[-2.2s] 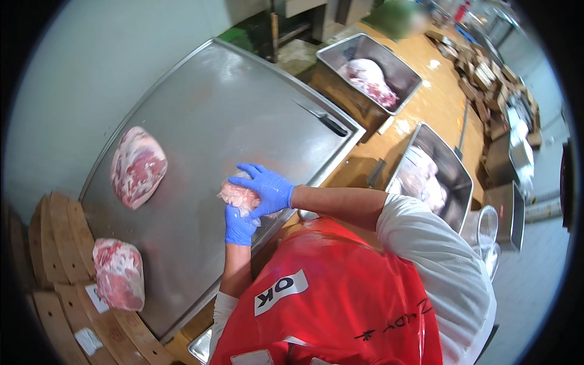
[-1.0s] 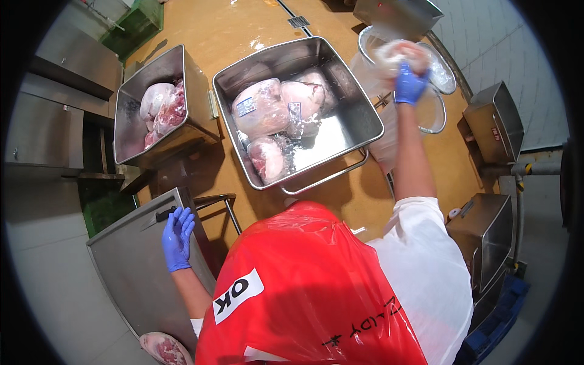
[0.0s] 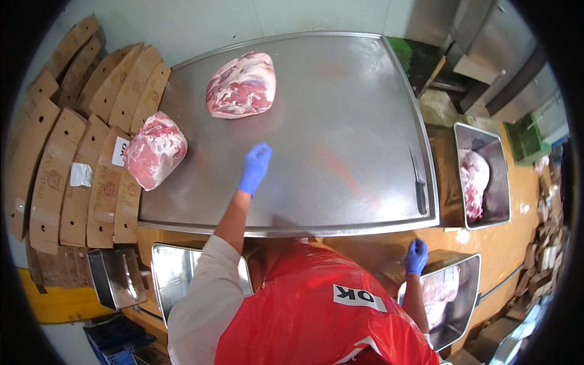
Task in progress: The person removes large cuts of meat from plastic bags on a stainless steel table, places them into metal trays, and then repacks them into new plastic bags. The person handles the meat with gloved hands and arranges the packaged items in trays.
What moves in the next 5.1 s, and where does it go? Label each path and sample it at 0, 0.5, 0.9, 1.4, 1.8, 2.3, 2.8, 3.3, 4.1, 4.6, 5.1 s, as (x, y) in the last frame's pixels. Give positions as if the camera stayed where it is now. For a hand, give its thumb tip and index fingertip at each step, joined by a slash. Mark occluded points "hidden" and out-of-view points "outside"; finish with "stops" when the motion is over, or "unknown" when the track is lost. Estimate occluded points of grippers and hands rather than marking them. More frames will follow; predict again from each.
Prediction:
large unwrapped pork cut: (241, 86) (245, 89) (251, 96) (293, 142) (313, 178) (308, 174) (467, 150) (484, 191) stops
left hand: (268, 149)/(265, 145) (245, 77)/(236, 72) (254, 88)/(241, 81) (243, 141)/(240, 140) (258, 154)/(275, 156) (262, 149)/(277, 147) (426, 58)/(445, 88) (322, 123)/(335, 136) (383, 255)/(377, 257) (363, 294)/(363, 281) (409, 266)/(413, 252)
right hand: (415, 242)/(417, 240) (412, 298)/(414, 299) (402, 249)/(404, 248) (335, 116)/(334, 123) (367, 145)/(354, 146) (373, 151)/(361, 149) (502, 210)/(489, 191) (370, 329)/(359, 326) (369, 334)/(364, 333) (389, 309)/(382, 309) (435, 280)/(434, 279)

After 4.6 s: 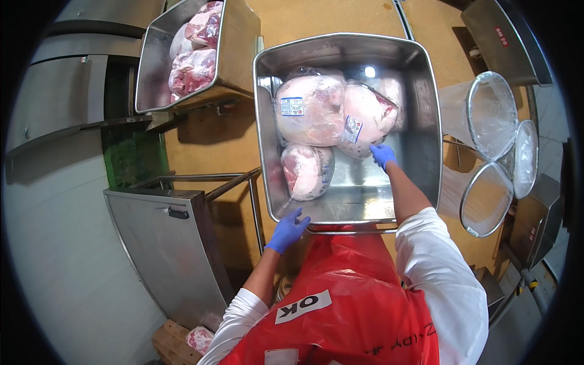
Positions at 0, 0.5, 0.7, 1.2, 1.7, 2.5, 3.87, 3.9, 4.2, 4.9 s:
large pork cut with pale skin: (311, 109) (311, 102) (312, 102) (318, 98) (315, 106) (325, 113) (252, 226) (247, 230) (198, 291) (195, 315)
clear plastic wrap with blue label: (311, 109) (311, 102) (312, 101) (320, 94) (318, 102) (327, 108) (228, 255) (223, 262) (189, 319) (187, 335)
left hand: (309, 219)/(300, 209) (297, 132)/(282, 125) (287, 110)/(272, 105) (285, 90)/(281, 91) (292, 76)/(293, 83) (302, 80)/(302, 88) (208, 227)/(218, 218) (201, 234)/(210, 224) (187, 298)/(187, 291) (199, 317)/(192, 326)
right hand: (369, 146)/(371, 153) (327, 81)/(331, 77) (332, 80)/(336, 81) (346, 114)/(351, 113) (339, 143)/(333, 146) (344, 141)/(334, 136) (309, 163)/(298, 159) (289, 167)/(279, 163) (173, 254)/(174, 247) (202, 298)/(195, 289)

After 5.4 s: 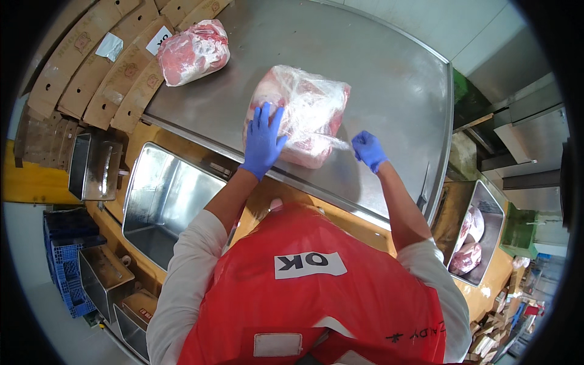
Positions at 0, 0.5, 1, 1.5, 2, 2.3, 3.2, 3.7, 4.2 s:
large pork cut with pale skin: (298, 115) (297, 118) (297, 118) (297, 118) (297, 118) (297, 118) (301, 122) (307, 130) (299, 123)
clear plastic wrap with blue label: (306, 120) (299, 132) (290, 131) (291, 131) (293, 132) (295, 139) (293, 136) (321, 128) (287, 145)
left hand: (287, 138)/(281, 108) (288, 177)/(286, 173) (271, 184)/(274, 178) (261, 147)/(269, 153) (242, 142)/(246, 143) (244, 155)/(249, 155) (262, 165)/(268, 164) (275, 143)/(273, 131) (257, 197)/(250, 193)
right hand: (353, 143)/(353, 143) (338, 187)/(335, 187) (288, 186)/(279, 161) (299, 174)/(297, 172) (306, 174)/(311, 175) (315, 192)/(319, 192) (326, 153)/(321, 153) (355, 110)/(345, 105) (317, 180)/(320, 177)

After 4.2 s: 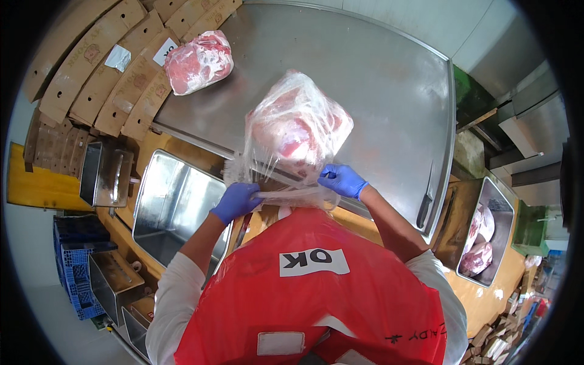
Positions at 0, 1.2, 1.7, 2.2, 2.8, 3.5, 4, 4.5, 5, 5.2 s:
large pork cut with pale skin: (298, 125) (301, 128) (302, 128) (296, 133) (299, 135) (298, 130) (306, 117) (326, 99) stops
clear plastic wrap with blue label: (290, 148) (298, 133) (304, 136) (296, 149) (299, 145) (298, 147) (295, 139) (301, 132) (297, 162) (296, 147)
left hand: (261, 198)/(255, 194) (224, 115)/(224, 114) (265, 109)/(256, 106) (219, 139)/(216, 136) (268, 171)/(255, 153) (273, 172)/(278, 169) (265, 104)/(274, 99) (247, 132)/(247, 114) (242, 186)/(247, 182) (247, 174)/(250, 165)
right hand: (319, 181)/(323, 178) (369, 154)/(373, 152) (373, 137)/(373, 138) (372, 154)/(371, 156) (355, 126)/(354, 125) (337, 177)/(338, 181) (362, 125)/(358, 130) (381, 134)/(378, 131) (344, 122)/(356, 112) (344, 88)/(355, 81)

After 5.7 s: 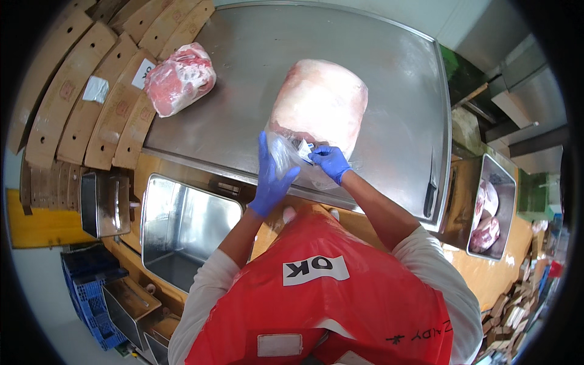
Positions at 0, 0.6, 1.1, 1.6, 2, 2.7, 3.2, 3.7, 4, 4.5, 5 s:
large pork cut with pale skin: (319, 109) (319, 109) (319, 109) (322, 111) (322, 113) (341, 64) (323, 111) (322, 121) (328, 122) (322, 122) (326, 145)
clear plastic wrap with blue label: (297, 160) (314, 168) (311, 165) (315, 173) (308, 172) (291, 143) (255, 165) (307, 127) (313, 130) (319, 139) (319, 154)
left hand: (291, 161)/(271, 136) (286, 173)/(286, 174) (274, 135)/(278, 132) (292, 159)/(293, 161) (270, 152)/(269, 157) (231, 173)/(237, 172) (155, 181)/(161, 172) (314, 109)/(310, 94) (326, 109)/(331, 92) (252, 87)/(247, 86) (273, 167)/(276, 173)
right hand: (310, 157)/(309, 158) (344, 172)/(347, 171) (351, 140)/(349, 140) (351, 156)/(349, 158) (371, 152)/(368, 156) (348, 147)/(345, 150) (324, 134)/(341, 130) (355, 140)/(361, 139) (360, 140)/(362, 143) (395, 172)/(395, 176) (381, 156)/(367, 155)

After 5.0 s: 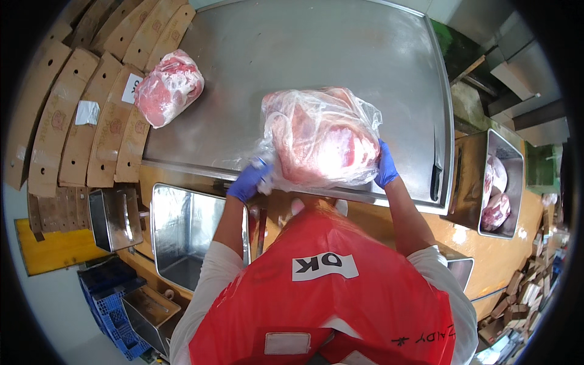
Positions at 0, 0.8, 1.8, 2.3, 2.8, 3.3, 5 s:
large pork cut with pale skin: (319, 137) (298, 125) (309, 83) (309, 83) (305, 105) (293, 55) (318, 104)
clear plastic wrap with blue label: (315, 146) (297, 167) (302, 146) (302, 156) (308, 178) (300, 104) (329, 137)
left hand: (270, 166)/(274, 171) (248, 156)/(251, 152) (260, 137)/(261, 134) (275, 129)/(275, 131) (274, 170)/(279, 171) (250, 75)/(252, 74) (277, 90)/(267, 82)
right hand: (379, 141)/(364, 141) (364, 119)/(353, 125) (365, 125)/(364, 129) (346, 124)/(348, 124) (354, 151)/(351, 158) (354, 59)/(351, 66) (410, 137)/(409, 138)

